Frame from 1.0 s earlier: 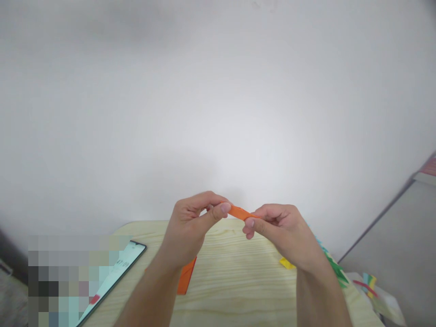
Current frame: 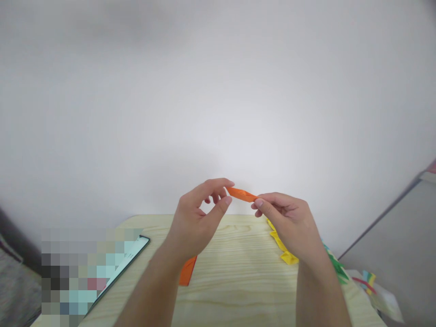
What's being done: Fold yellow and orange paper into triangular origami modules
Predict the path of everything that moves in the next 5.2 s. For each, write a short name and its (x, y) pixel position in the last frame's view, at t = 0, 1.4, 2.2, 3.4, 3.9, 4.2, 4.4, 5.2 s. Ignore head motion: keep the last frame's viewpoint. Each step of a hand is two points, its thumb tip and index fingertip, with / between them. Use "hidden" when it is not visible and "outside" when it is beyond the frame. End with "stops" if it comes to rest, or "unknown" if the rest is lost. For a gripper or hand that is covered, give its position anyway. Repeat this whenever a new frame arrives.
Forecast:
folded orange origami module: (243, 194) (246, 204) (241, 207) (243, 210) (247, 216) (250, 221) (252, 253) (306, 277)
left hand: (229, 198)/(234, 189) (236, 207)/(245, 212) (235, 212)/(241, 214) (233, 214)/(243, 217) (236, 216)/(244, 219) (238, 223)/(246, 226) (244, 258)/(252, 261) (192, 283)/(192, 267)
right hand: (257, 201)/(252, 206) (253, 202)/(247, 207) (250, 208)/(243, 214) (248, 215)/(241, 218) (248, 217)/(244, 222) (250, 222)/(244, 226) (265, 254)/(258, 246) (319, 282)/(319, 277)

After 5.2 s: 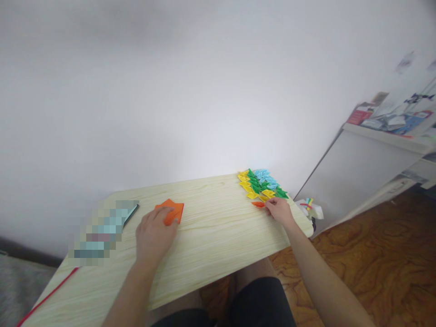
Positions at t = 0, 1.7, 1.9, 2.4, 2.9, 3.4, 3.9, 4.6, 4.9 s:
orange paper sheet: (169, 211) (165, 214) (165, 215) (167, 217) (161, 202) (182, 152) (184, 132) (187, 139) (188, 138)
left hand: (176, 217)/(174, 210) (164, 228)/(161, 219) unknown
right hand: (264, 202)/(265, 200) (220, 231)/(222, 225) (220, 233)/(221, 225) (220, 233)/(221, 225) (215, 215)/(215, 218) (192, 157)/(189, 158) (196, 144)/(194, 129) (187, 162)/(199, 132) (189, 162)/(199, 134)

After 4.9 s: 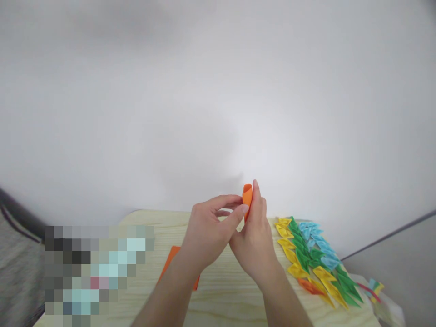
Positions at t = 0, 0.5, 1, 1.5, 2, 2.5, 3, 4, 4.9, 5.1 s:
orange paper sheet: (247, 199) (239, 208) (258, 204) (265, 202) (267, 203) (267, 204) (270, 210) (271, 211) (271, 210) (267, 214)
left hand: (245, 206)/(245, 199) (234, 202)/(238, 202) (245, 206)/(245, 203) (246, 208)/(246, 205) (246, 208)/(247, 204) (246, 207)/(246, 205) (247, 209)/(250, 209) (248, 210)/(251, 213) stops
right hand: (233, 220)/(257, 182) (240, 214)/(245, 189) (258, 207)/(257, 206) (262, 207)/(262, 200) (260, 212)/(267, 198) (265, 206)/(266, 200) (269, 211)/(270, 205) (269, 214)/(271, 209) (266, 211)/(270, 209) (262, 213)/(266, 212)

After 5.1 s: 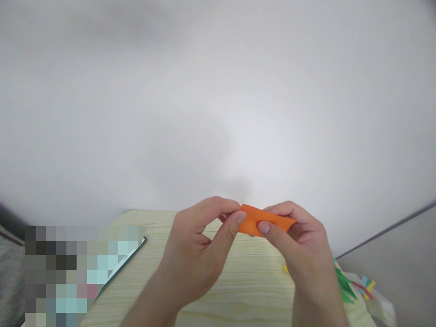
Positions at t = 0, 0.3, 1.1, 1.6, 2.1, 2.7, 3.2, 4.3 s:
orange paper sheet: (264, 221) (261, 225) (252, 223) (252, 225) (258, 216) (259, 214) (252, 224) (255, 206)
left hand: (241, 217)/(246, 221) (242, 220)/(246, 221) (245, 215)/(243, 222) (249, 214)/(247, 224) (252, 225)/(251, 235) (256, 237)/(257, 237) (243, 211)/(244, 219) (240, 212)/(244, 209)
right hand: (259, 220)/(263, 219) (257, 220)/(256, 220) (256, 222)/(253, 223) (257, 219)/(257, 222) (262, 214)/(264, 218) (265, 214)/(267, 217) (258, 222)/(259, 224) (259, 218)/(260, 210)

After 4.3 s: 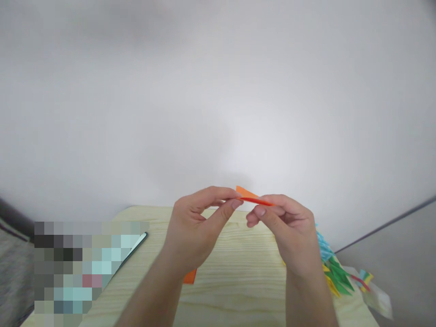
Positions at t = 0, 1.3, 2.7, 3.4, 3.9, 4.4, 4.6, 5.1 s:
orange paper sheet: (253, 197) (254, 203) (253, 222) (251, 219) (250, 215) (256, 214) (257, 213) (261, 203)
left hand: (239, 203)/(242, 199) (241, 210)/(237, 190) (242, 219)/(248, 202) (244, 214)/(247, 211) (244, 212)/(248, 213) (249, 212)/(250, 217) (251, 210)/(252, 216) (250, 209)/(244, 222)
right hand: (257, 208)/(258, 201) (256, 210)/(271, 193) (256, 216)/(256, 215) (258, 214)/(259, 212) (259, 213)/(259, 211) (266, 206)/(268, 206) (267, 204)/(269, 205) (270, 202)/(270, 196)

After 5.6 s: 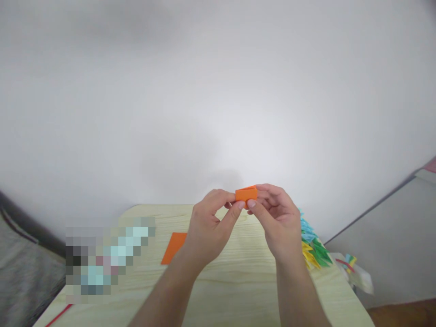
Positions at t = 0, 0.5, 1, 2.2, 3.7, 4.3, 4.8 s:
orange paper sheet: (247, 195) (247, 309) outside outside (218, 321) stops
left hand: (241, 205)/(243, 207) (225, 322)/(234, 303) outside outside outside outside outside
right hand: (250, 203)/(256, 188) (258, 318)/(255, 285) outside outside (228, 324)/outside (229, 324)/(229, 321) outside

